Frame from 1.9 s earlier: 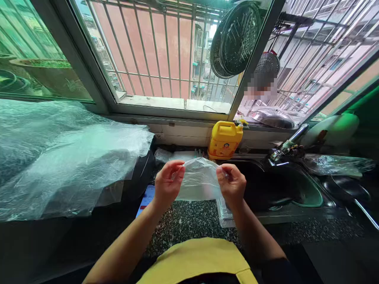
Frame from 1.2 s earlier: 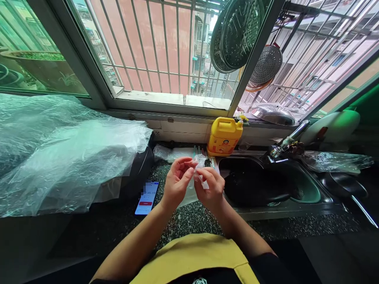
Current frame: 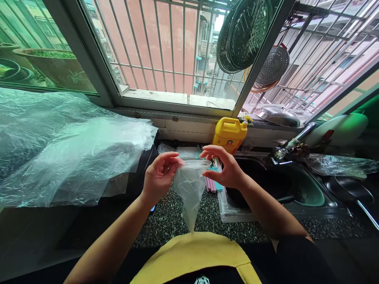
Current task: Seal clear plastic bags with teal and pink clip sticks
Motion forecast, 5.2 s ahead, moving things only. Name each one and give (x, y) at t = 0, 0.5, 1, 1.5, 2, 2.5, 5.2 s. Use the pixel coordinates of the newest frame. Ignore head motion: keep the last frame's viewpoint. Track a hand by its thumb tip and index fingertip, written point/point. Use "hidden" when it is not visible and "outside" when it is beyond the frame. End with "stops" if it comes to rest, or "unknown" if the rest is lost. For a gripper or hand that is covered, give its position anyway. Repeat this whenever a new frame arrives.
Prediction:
clear plastic bag: (191, 188) (196, 189) (194, 187) (186, 191) (186, 193) (185, 189) (208, 166)
left hand: (181, 164)/(179, 156) (197, 168)/(198, 158) (185, 157)/(184, 159) (170, 154)/(168, 157) (188, 164)/(187, 168) (175, 155)/(175, 145) unknown
right hand: (201, 173)/(200, 155) (199, 165)/(203, 167) (212, 190)/(205, 170) (208, 187)/(206, 191) (210, 173)/(208, 167) (196, 168)/(200, 174) (224, 142)/(226, 147)

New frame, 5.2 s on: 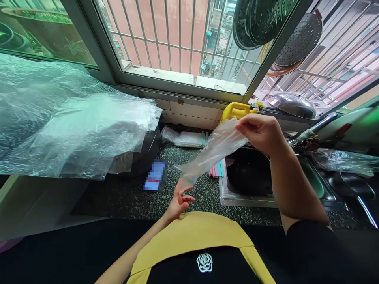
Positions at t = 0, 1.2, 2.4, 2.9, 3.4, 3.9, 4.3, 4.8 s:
clear plastic bag: (214, 150) (227, 153) (200, 164) (201, 163) (200, 168) (201, 168) (205, 165) (202, 168)
right hand: (235, 126)/(237, 131) (251, 134)/(253, 139) (217, 150)/(215, 154) (220, 148)/(217, 151) (209, 159)/(211, 164) (208, 160)/(211, 165) (211, 154)/(213, 159) (214, 152)/(212, 153)

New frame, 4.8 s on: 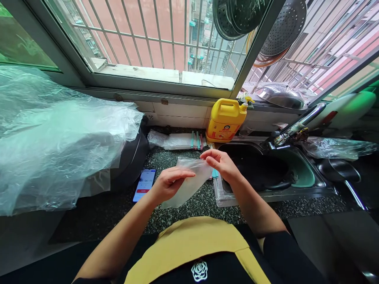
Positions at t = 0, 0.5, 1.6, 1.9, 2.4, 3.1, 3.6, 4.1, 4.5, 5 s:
clear plastic bag: (189, 180) (176, 180) (178, 178) (179, 177) (184, 179) (184, 190) (184, 210) (178, 210) (173, 200) (173, 198)
teal clip stick: hidden hidden (216, 163) (218, 153) (195, 169) (191, 176) (193, 191) (188, 188) (182, 182) (180, 180)
left hand: (186, 177)/(197, 178) (172, 175)/(179, 172) (174, 174)/(179, 172) (176, 172)/(182, 172) (181, 175)/(188, 173) (182, 184)/(190, 183) (175, 188)/(188, 197) (177, 185)/(186, 193) (170, 179)/(177, 187) (169, 176)/(177, 184)
right hand: (201, 160)/(200, 160) (215, 151)/(214, 152) (216, 167)/(217, 166) (218, 156)/(218, 156) (202, 173)/(197, 169) (203, 181)/(194, 175) (207, 195)/(197, 190) (189, 191)/(190, 187) (182, 184)/(183, 182) (180, 182)/(181, 180)

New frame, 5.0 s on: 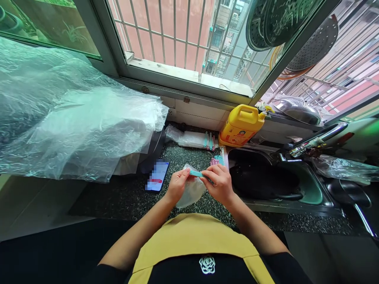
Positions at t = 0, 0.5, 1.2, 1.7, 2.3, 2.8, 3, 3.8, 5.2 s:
clear plastic bag: (191, 189) (190, 191) (191, 185) (193, 187) (196, 183) (208, 178) (207, 175) (207, 182) (202, 184)
teal clip stick: (200, 174) (205, 172) (227, 165) (227, 169) (231, 171) (225, 174) (227, 172) (242, 167) (227, 174)
left hand: (191, 169)/(195, 177) (188, 165)/(190, 172) (182, 159)/(185, 166) (188, 163)/(191, 170) (191, 169)/(194, 173) (207, 189)/(210, 185) (199, 178)/(193, 160) (206, 175)/(204, 175) (198, 170)/(196, 174)
right hand: (200, 176)/(201, 174) (221, 169)/(220, 165) (256, 166)/(252, 163) (229, 170)/(231, 167) (229, 172)/(229, 170) (226, 176)/(224, 173) (226, 174)/(226, 170) (236, 169)/(237, 167) (226, 178)/(227, 171)

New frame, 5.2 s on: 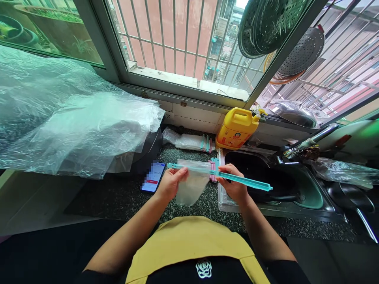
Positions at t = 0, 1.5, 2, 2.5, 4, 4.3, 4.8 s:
clear plastic bag: (192, 182) (194, 183) (198, 182) (198, 182) (200, 175) (200, 177) (198, 180)
teal clip stick: (217, 173) (196, 177) (197, 176) (201, 173) (203, 168) (202, 169) (198, 169)
left hand: (188, 168)/(187, 173) (196, 176)/(193, 179) (193, 181)/(195, 177) (175, 176)/(173, 169) (187, 171)/(190, 166) (194, 167)/(192, 168) (199, 170)/(194, 174)
right hand: (216, 177)/(217, 170) (211, 172)/(210, 173) (212, 170)/(212, 174) (216, 169)/(216, 172) (219, 166)/(219, 170) (218, 168)/(217, 170) (197, 176)/(198, 174)

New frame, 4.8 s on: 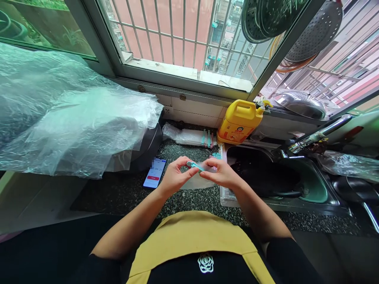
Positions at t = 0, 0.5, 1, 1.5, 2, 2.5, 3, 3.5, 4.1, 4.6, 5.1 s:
clear plastic bag: (198, 178) (200, 180) (200, 180) (203, 168) (195, 175) (197, 158) (197, 160) (193, 165) (191, 163) (198, 158) (196, 137)
teal clip stick: (198, 166) (199, 167) (199, 168) (209, 147) (197, 154) (199, 144) (198, 142) (194, 138) (200, 148) (201, 153) (219, 126)
left hand: (199, 168)/(194, 171) (202, 168)/(198, 172) (201, 168)/(198, 172) (197, 178)/(194, 177) (196, 166)/(198, 158) (191, 141)/(190, 143) (190, 137)/(186, 140) (186, 135)/(182, 137) (200, 149)/(194, 150) (199, 161)/(200, 153) (183, 135)/(181, 140)
right hand: (197, 174)/(199, 171) (199, 174)/(205, 178) (199, 175)/(206, 178) (211, 154)/(213, 156) (199, 160)/(201, 155) (213, 163)/(211, 155) (199, 174)/(200, 176) (197, 183)/(197, 186) (207, 157)/(206, 146) (209, 157)/(210, 157) (220, 129)/(221, 132)

